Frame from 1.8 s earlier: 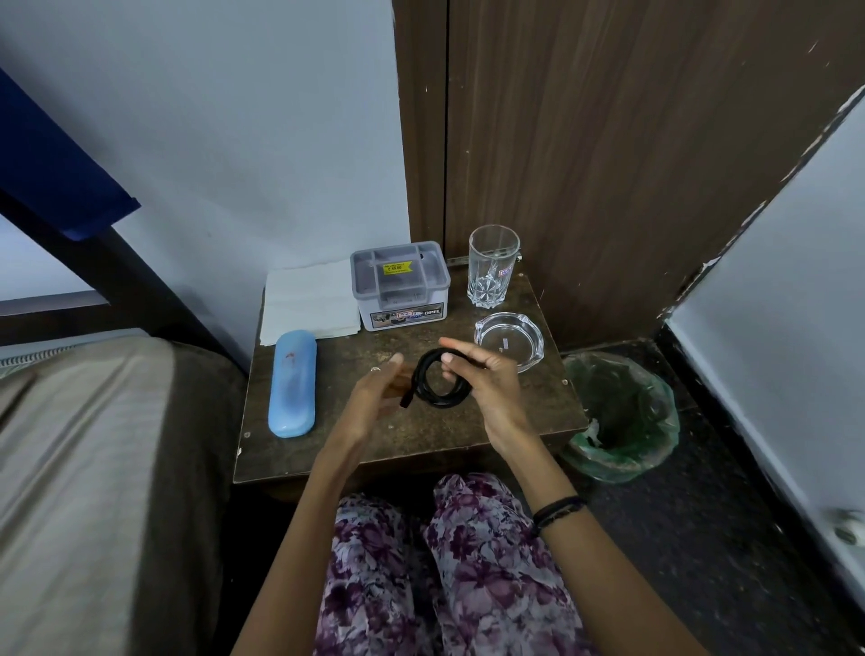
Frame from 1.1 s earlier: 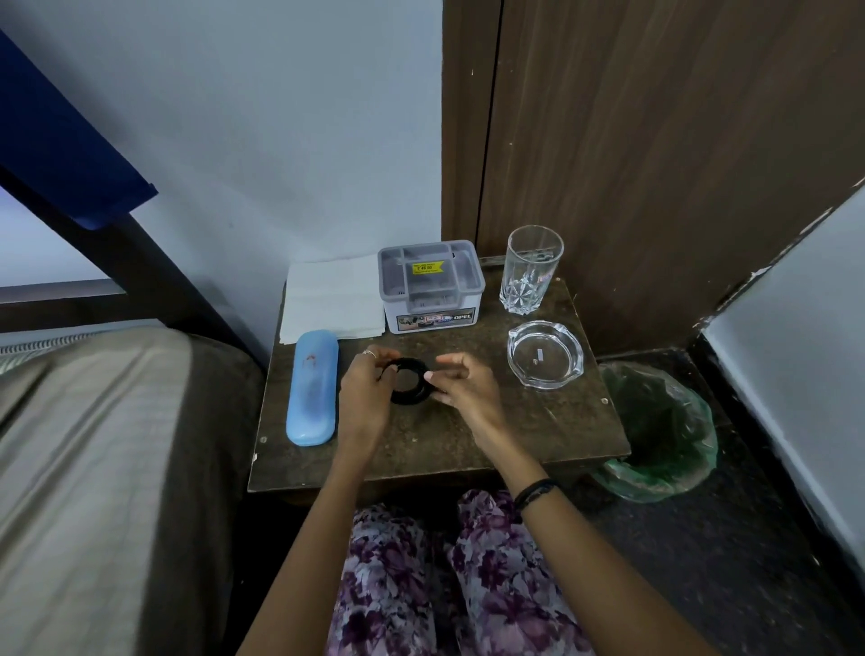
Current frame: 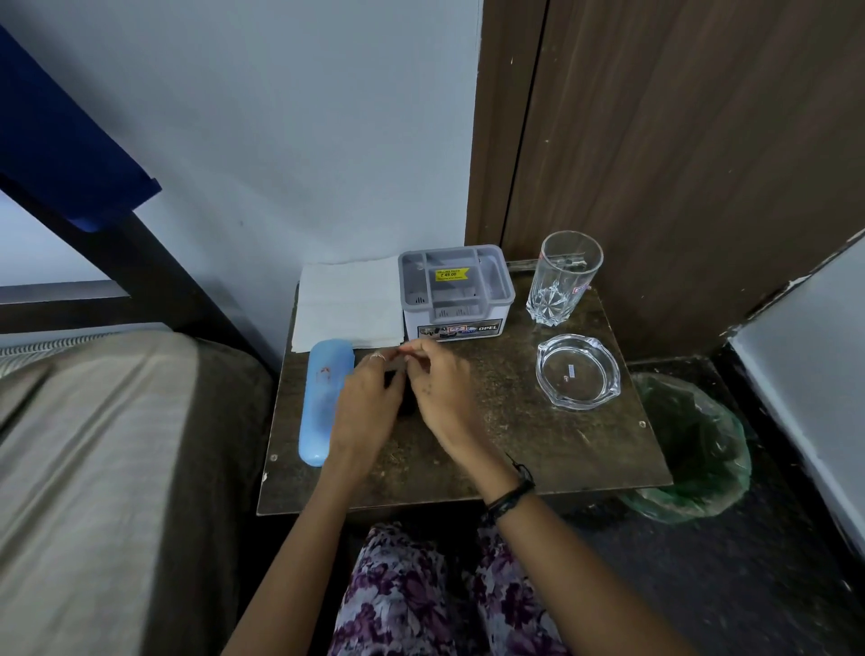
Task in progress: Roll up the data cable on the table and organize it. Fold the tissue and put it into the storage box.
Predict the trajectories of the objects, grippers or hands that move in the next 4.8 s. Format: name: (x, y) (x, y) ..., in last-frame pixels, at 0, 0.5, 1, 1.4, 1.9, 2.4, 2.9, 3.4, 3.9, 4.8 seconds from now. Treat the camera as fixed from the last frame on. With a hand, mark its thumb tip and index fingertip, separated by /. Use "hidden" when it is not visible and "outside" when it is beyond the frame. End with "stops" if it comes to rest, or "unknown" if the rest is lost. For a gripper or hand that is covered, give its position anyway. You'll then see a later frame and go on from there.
white tissues (first bunch): (349, 303) (349, 303) (349, 293) (343, 292) (336, 247) (452, 304) (497, 416) (467, 407) (465, 410) (478, 413)
left hand: (398, 365)/(402, 348) (330, 310)/(331, 296) (337, 321)/(320, 300) (338, 324)/(304, 304) (311, 257)/(297, 251) (418, 321)/(411, 305) (465, 449)/(462, 417) (438, 439)/(429, 407) (441, 444)/(407, 399) (453, 437)/(421, 388)
right hand: (411, 355)/(398, 348) (373, 323)/(379, 288) (379, 315)/(390, 273) (371, 317)/(397, 274) (363, 266)/(392, 238) (488, 323)/(498, 313) (539, 423)/(552, 387) (514, 416)/(522, 384) (513, 411)/(521, 382) (528, 426)/(532, 389)

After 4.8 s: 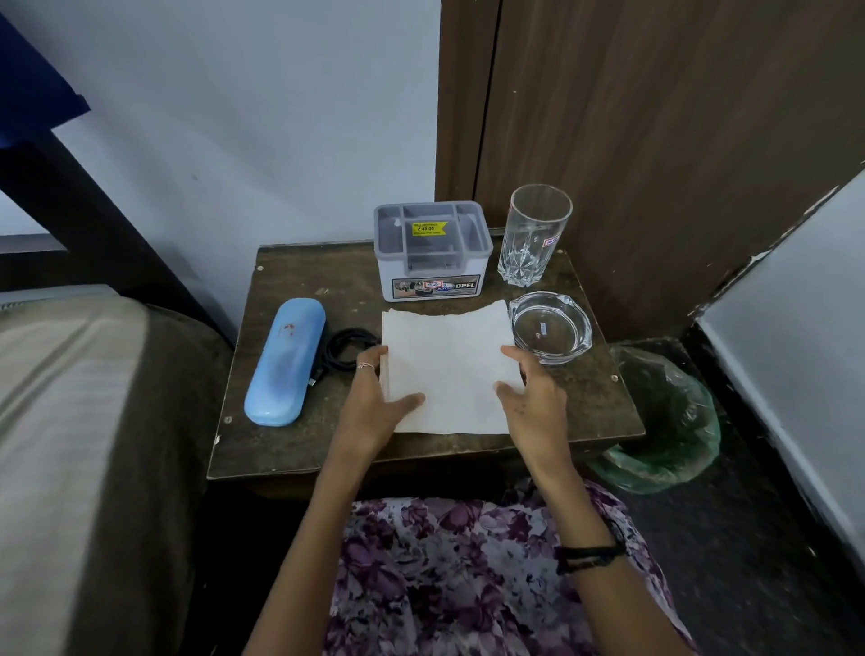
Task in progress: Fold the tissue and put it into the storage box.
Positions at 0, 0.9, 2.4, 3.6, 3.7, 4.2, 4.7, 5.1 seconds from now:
coiled black data cable: (347, 352) (327, 307) (327, 321) stops
white tissues (first bunch): (449, 369) (432, 372) (426, 369) (437, 368) (436, 368) (422, 339) (414, 318) (423, 326)
left hand: (423, 394)/(390, 346) (394, 331)/(367, 299) (371, 423)/(391, 395) (395, 386)/(376, 377) (393, 380)/(379, 371) (378, 362)/(374, 334) (387, 338)/(379, 316) (391, 360)/(390, 341)
right hand: (500, 379)/(504, 343) (486, 379)/(487, 344) (479, 399)/(491, 361) (478, 402)/(490, 362) (477, 402)/(489, 361) (471, 365)/(506, 321) (462, 330)/(466, 301) (459, 356)/(455, 326)

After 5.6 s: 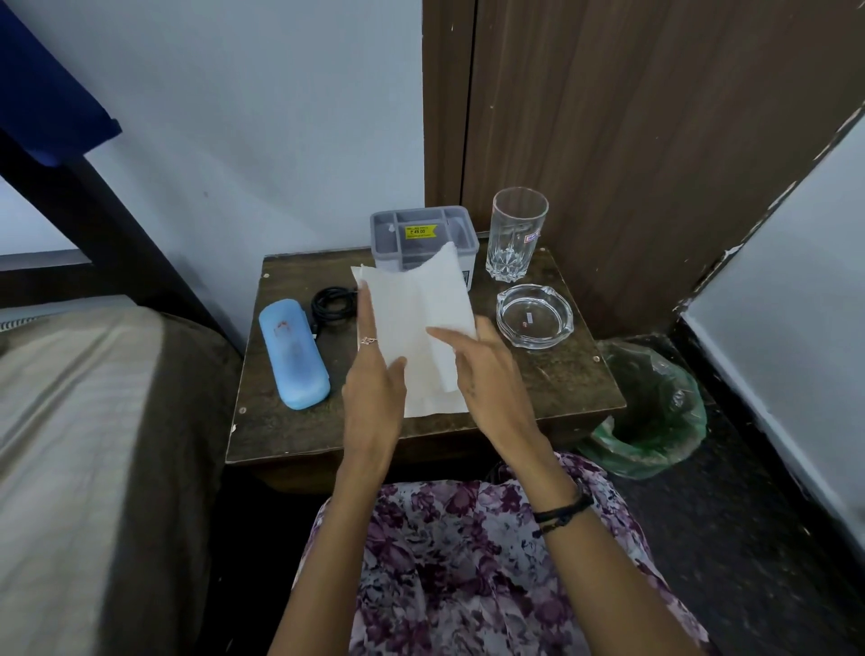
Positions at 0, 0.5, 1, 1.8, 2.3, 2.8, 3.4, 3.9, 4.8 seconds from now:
white tissues (first bunch): (416, 322) (417, 329) (410, 309) (424, 325) (418, 312) (410, 319) (424, 286) (421, 175) (414, 151)
left hand: (405, 353)/(363, 284) (403, 359)/(376, 307) (415, 343)/(422, 319) (409, 337)/(364, 299) (412, 336)/(409, 312) (419, 341)/(415, 319) (416, 329)/(391, 266) (414, 238)/(419, 179) (397, 210)/(409, 153)
right hand: (466, 350)/(432, 319) (457, 353)/(452, 307) (432, 370)/(415, 312) (446, 360)/(442, 318) (446, 346)/(438, 332) (419, 347)/(433, 324) (432, 317)/(431, 293) (445, 230)/(441, 202) (433, 199)/(432, 184)

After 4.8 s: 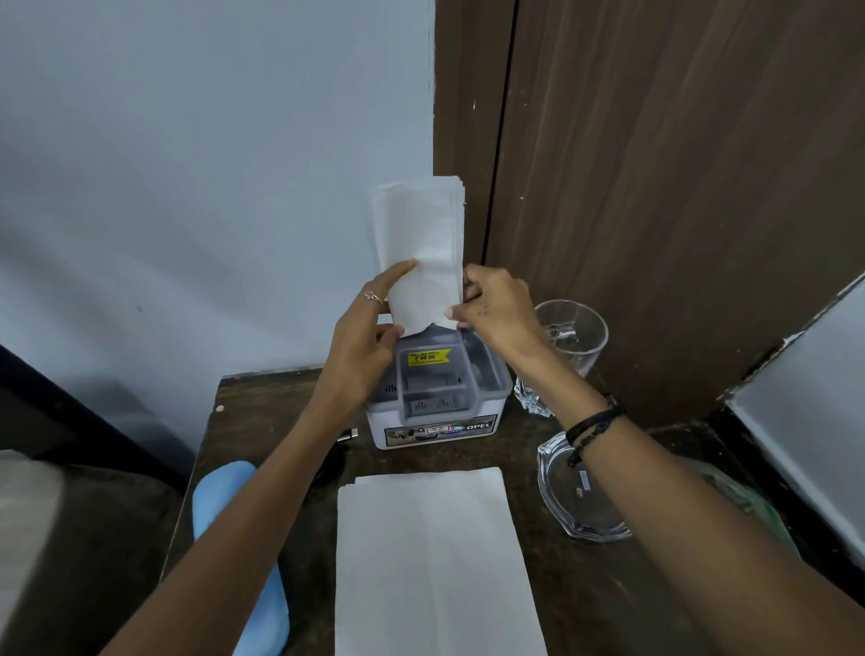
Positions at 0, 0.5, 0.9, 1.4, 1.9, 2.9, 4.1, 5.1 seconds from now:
white tissues (first bunch): (420, 253) (419, 262) (426, 271) (429, 291) (433, 295) (434, 302) (435, 310) (433, 316)
left hand: (397, 327)/(414, 262) (399, 336)/(414, 270) (409, 327)/(393, 255) (413, 328)/(405, 282) (422, 315)/(419, 294) (415, 331)/(422, 302) (396, 342)/(402, 347) (401, 339)/(395, 345)
right hand: (445, 312)/(444, 292) (442, 324)/(442, 302) (440, 328)/(439, 294) (448, 321)/(445, 303) (442, 319)/(446, 302) (452, 332)/(448, 278) (452, 323)/(451, 307) (449, 334)/(436, 296)

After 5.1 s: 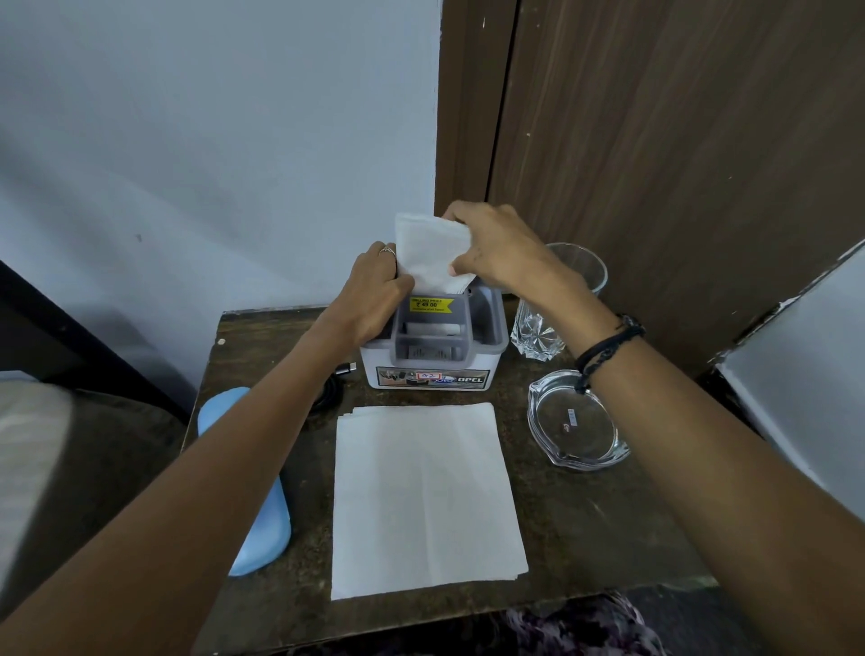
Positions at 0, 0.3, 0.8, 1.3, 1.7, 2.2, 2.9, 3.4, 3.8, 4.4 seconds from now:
white tissues (second bunch): (426, 495) (426, 495) (426, 495) (426, 495) (426, 495) (424, 487) (428, 482) (459, 482) (460, 481) (466, 484)
left hand: (400, 277)/(393, 280) (405, 273)/(399, 282) (416, 279)/(410, 289) (434, 295)/(435, 269) (400, 465)/(388, 424) (408, 534)/(338, 477) (401, 467)/(369, 482) (470, 511)/(452, 508) (474, 533)/(435, 507) (439, 497)/(460, 525)
right hand: (448, 272)/(437, 234) (449, 275)/(444, 238) (449, 269)/(446, 228) (462, 281)/(446, 252) (480, 442)/(481, 409) (474, 513)/(516, 452) (453, 507)/(472, 486) (467, 484)/(472, 472) (478, 459)/(463, 473) (469, 443)/(461, 460)

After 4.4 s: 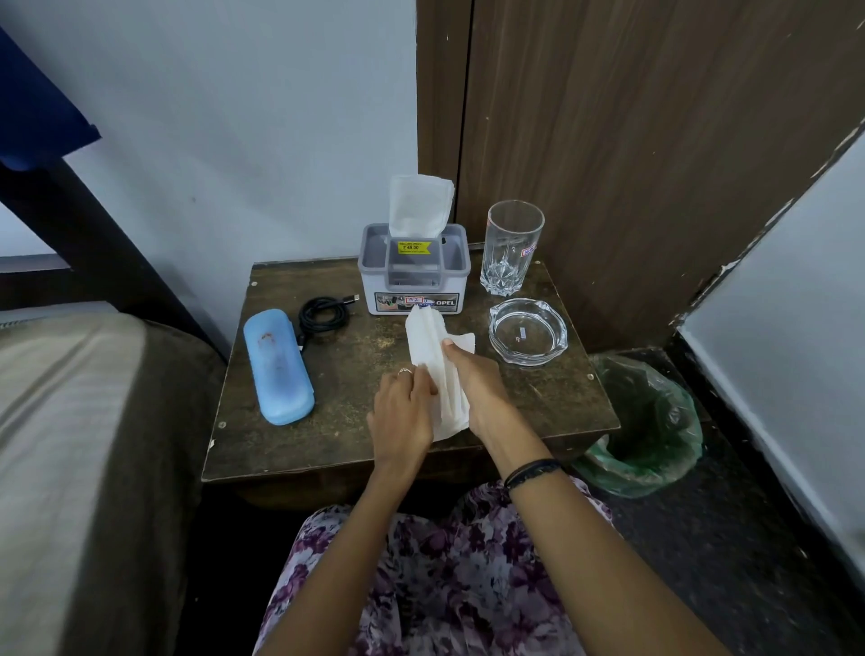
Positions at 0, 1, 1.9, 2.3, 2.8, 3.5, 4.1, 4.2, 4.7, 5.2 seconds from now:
white tissues (second bunch): (439, 368) (440, 329) (427, 336) (415, 327) (422, 255) (423, 188) (415, 207) (422, 212) (421, 217) (415, 228)
left hand: (418, 368)/(434, 391) (426, 350)/(424, 331) (419, 368)/(418, 331) (407, 361)/(399, 331) (390, 290)/(410, 284) (398, 243)/(409, 195) (394, 242)/(383, 208) (395, 243)/(382, 212) (405, 252)/(401, 208) (409, 254)/(399, 217)
right hand: (442, 342)/(438, 360) (427, 365)/(450, 304) (426, 374)/(417, 338) (435, 355)/(434, 342) (429, 306)/(429, 275) (430, 241)/(430, 229) (423, 253)/(429, 232) (423, 237)/(429, 221) (423, 238)/(429, 238) (420, 261)/(438, 250)

